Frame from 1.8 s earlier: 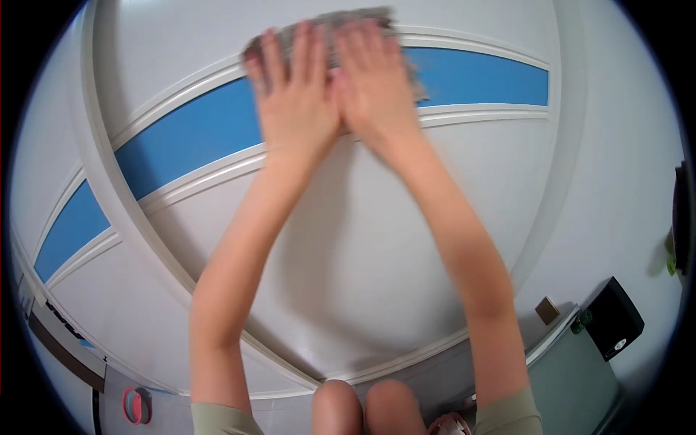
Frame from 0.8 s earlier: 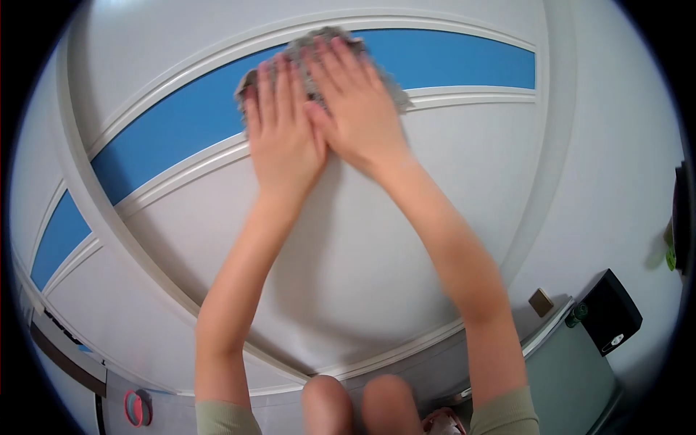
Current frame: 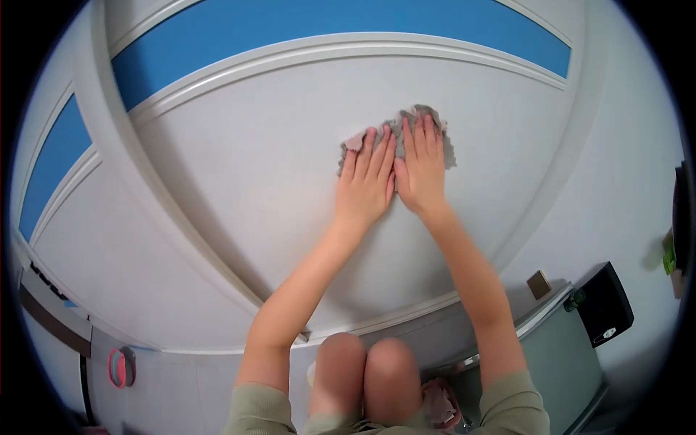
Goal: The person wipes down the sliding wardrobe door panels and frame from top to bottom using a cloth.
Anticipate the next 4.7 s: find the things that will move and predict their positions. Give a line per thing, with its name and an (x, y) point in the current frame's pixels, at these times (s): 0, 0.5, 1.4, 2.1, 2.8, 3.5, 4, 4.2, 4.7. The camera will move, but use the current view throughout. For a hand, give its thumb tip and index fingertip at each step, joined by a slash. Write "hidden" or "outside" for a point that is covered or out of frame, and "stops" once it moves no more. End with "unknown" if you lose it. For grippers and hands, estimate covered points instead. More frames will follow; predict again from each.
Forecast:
gray and pink cleaning cloth: (397, 139) (245, 111) (228, 183) (271, 126) (316, 104) (379, 177) (439, 143) (438, 190) (460, 96)
left hand: (390, 170)/(389, 136) (255, 135)/(226, 100) (241, 206)/(205, 198) (277, 158)/(245, 124) (320, 137)/(298, 99) (371, 204)/(368, 174) (430, 169)/(433, 138) (427, 211)/(436, 185) (454, 120)/(458, 84)
right hand: (395, 158)/(403, 119) (253, 137)/(240, 99) (231, 211)/(203, 190) (280, 143)/(263, 103) (318, 128)/(309, 86) (376, 195)/(382, 161) (432, 162)/(446, 128) (431, 201)/(443, 175) (453, 112)/(468, 78)

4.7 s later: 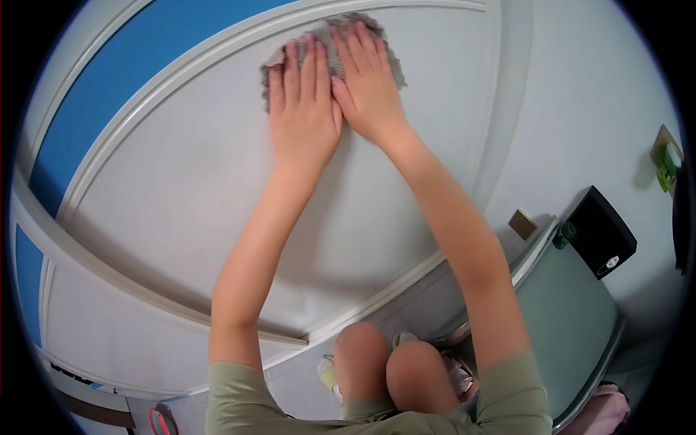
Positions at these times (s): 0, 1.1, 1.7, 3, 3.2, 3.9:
gray and pink cleaning cloth: (331, 60) (389, 58) (411, 47) (448, 95) (447, 115) (469, 108)
left hand: (333, 89)/(319, 48) (392, 85)/(383, 48) (412, 73)/(406, 38) (442, 122)/(448, 91) (441, 141)/(447, 110) (463, 132)/(467, 107)
right hand: (331, 81)/(333, 35) (388, 76)/(391, 39) (409, 63)/(410, 29) (440, 108)/(454, 81) (443, 125)/(453, 96) (464, 120)/(474, 96)

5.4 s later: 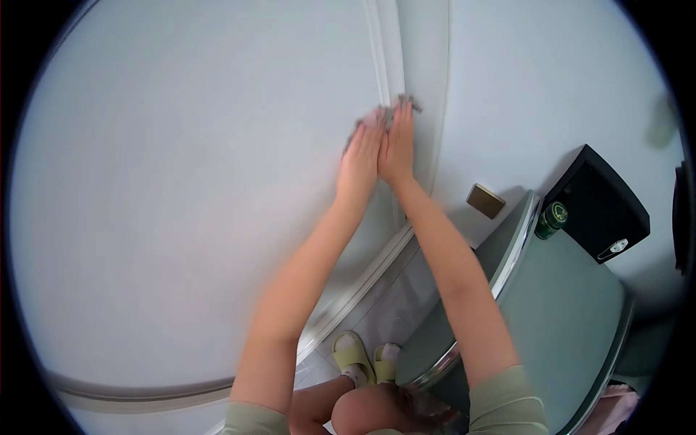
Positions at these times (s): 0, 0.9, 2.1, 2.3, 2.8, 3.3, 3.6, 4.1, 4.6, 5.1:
gray and pink cleaning cloth: (386, 122) (343, 150) (142, 151) (187, 219) (127, 238) (196, 293) (113, 303) (178, 328) (71, 349) (156, 355)
left hand: (372, 153)/(378, 122) (334, 190)/(336, 153) (159, 193)/(126, 148) (209, 258)/(179, 227) (154, 268)/(113, 236) (217, 313)/(190, 295) (140, 316)/(105, 295) (201, 338)/(178, 326) (87, 347)/(61, 343) (187, 355)/(159, 352)
right hand: (382, 131)/(398, 104) (342, 156)/(362, 122) (146, 160)/(137, 94) (197, 239)/(174, 199) (133, 248)/(103, 199) (203, 308)/(181, 284) (124, 332)/(87, 281) (190, 354)/(156, 330) (82, 373)/(47, 338) (167, 380)/(137, 367)

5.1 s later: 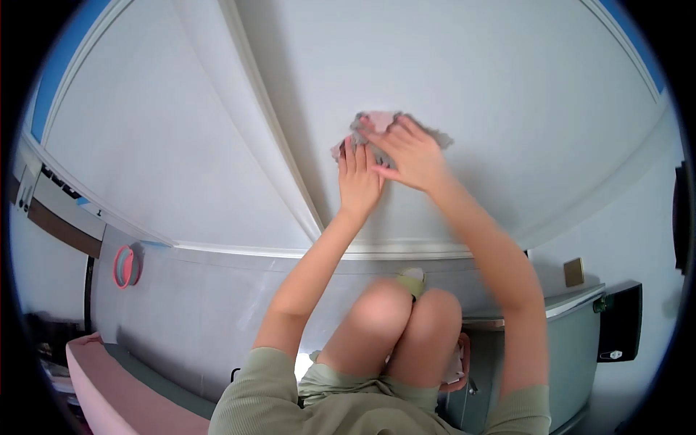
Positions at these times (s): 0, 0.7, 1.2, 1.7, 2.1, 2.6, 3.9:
gray and pink cleaning cloth: (376, 139) (330, 148) (355, 91) (377, 186) (418, 105) (418, 191) (506, 131)
left hand: (383, 168)/(360, 141) (352, 173)/(317, 159) (375, 122)/(335, 94) (371, 206)/(365, 186) (415, 133)/(397, 96) (406, 207)/(408, 188) (493, 150)/(500, 122)
right hand: (374, 166)/(367, 127) (334, 178)/(312, 143) (344, 121)/(332, 79) (378, 204)/(378, 176) (398, 123)/(418, 79) (416, 207)/(424, 182) (491, 145)/(520, 118)

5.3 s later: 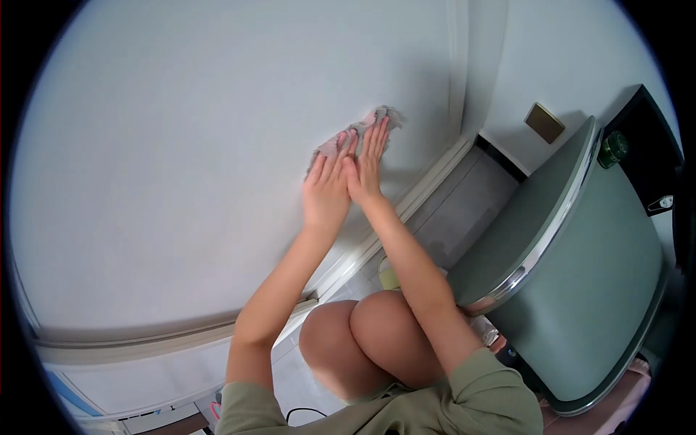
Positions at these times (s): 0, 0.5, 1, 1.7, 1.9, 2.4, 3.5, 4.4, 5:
gray and pink cleaning cloth: (355, 138) (349, 69) (380, 89) (433, 75) (433, 80) (452, 38) (416, 155) (388, 173) (340, 174)
left hand: (346, 171)/(349, 138) (346, 102)/(343, 59) (369, 123)/(373, 84) (430, 92)/(439, 66) (431, 99)/(440, 73) (448, 56)/(461, 31) (409, 173)/(424, 155) (381, 194)/(392, 171) (333, 199)/(331, 168)
right hand: (339, 160)/(370, 120) (332, 92)/(364, 42) (363, 106)/(393, 68) (433, 79)/(448, 65) (434, 83)/(446, 73) (452, 44)/(467, 30) (408, 157)/(423, 151) (384, 174)/(400, 163) (331, 182)/(359, 145)

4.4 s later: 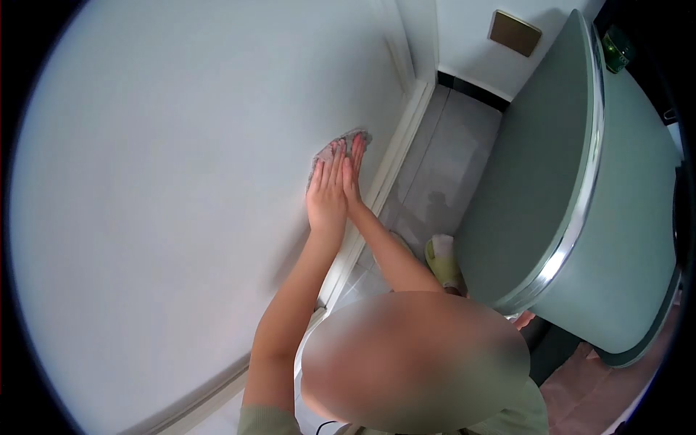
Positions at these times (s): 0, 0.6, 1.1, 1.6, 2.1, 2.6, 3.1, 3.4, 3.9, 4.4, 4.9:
gray and pink cleaning cloth: (341, 153) (261, 190) (321, 195) (281, 224) (304, 248) (292, 293) (310, 265) (304, 290) (331, 228) (345, 196) (303, 185)
left hand: (339, 183)/(342, 151) (269, 223)/(246, 189) (319, 224)/(319, 194) (289, 253)/(272, 231) (306, 270)/(301, 251) (300, 308)/(293, 289) (302, 279)/(308, 261) (300, 301)/(302, 285) (324, 244)/(326, 226) (327, 222)/(332, 203) (306, 219)/(306, 185)
right hand: (337, 155)/(354, 134) (253, 206)/(272, 142) (319, 201)/(337, 171) (273, 250)/(279, 204) (294, 254)/(321, 224) (286, 292)/(295, 274) (317, 252)/(306, 252) (311, 276)/(301, 280) (335, 220)/(321, 223) (351, 188)/(336, 189) (306, 199)/(316, 164)

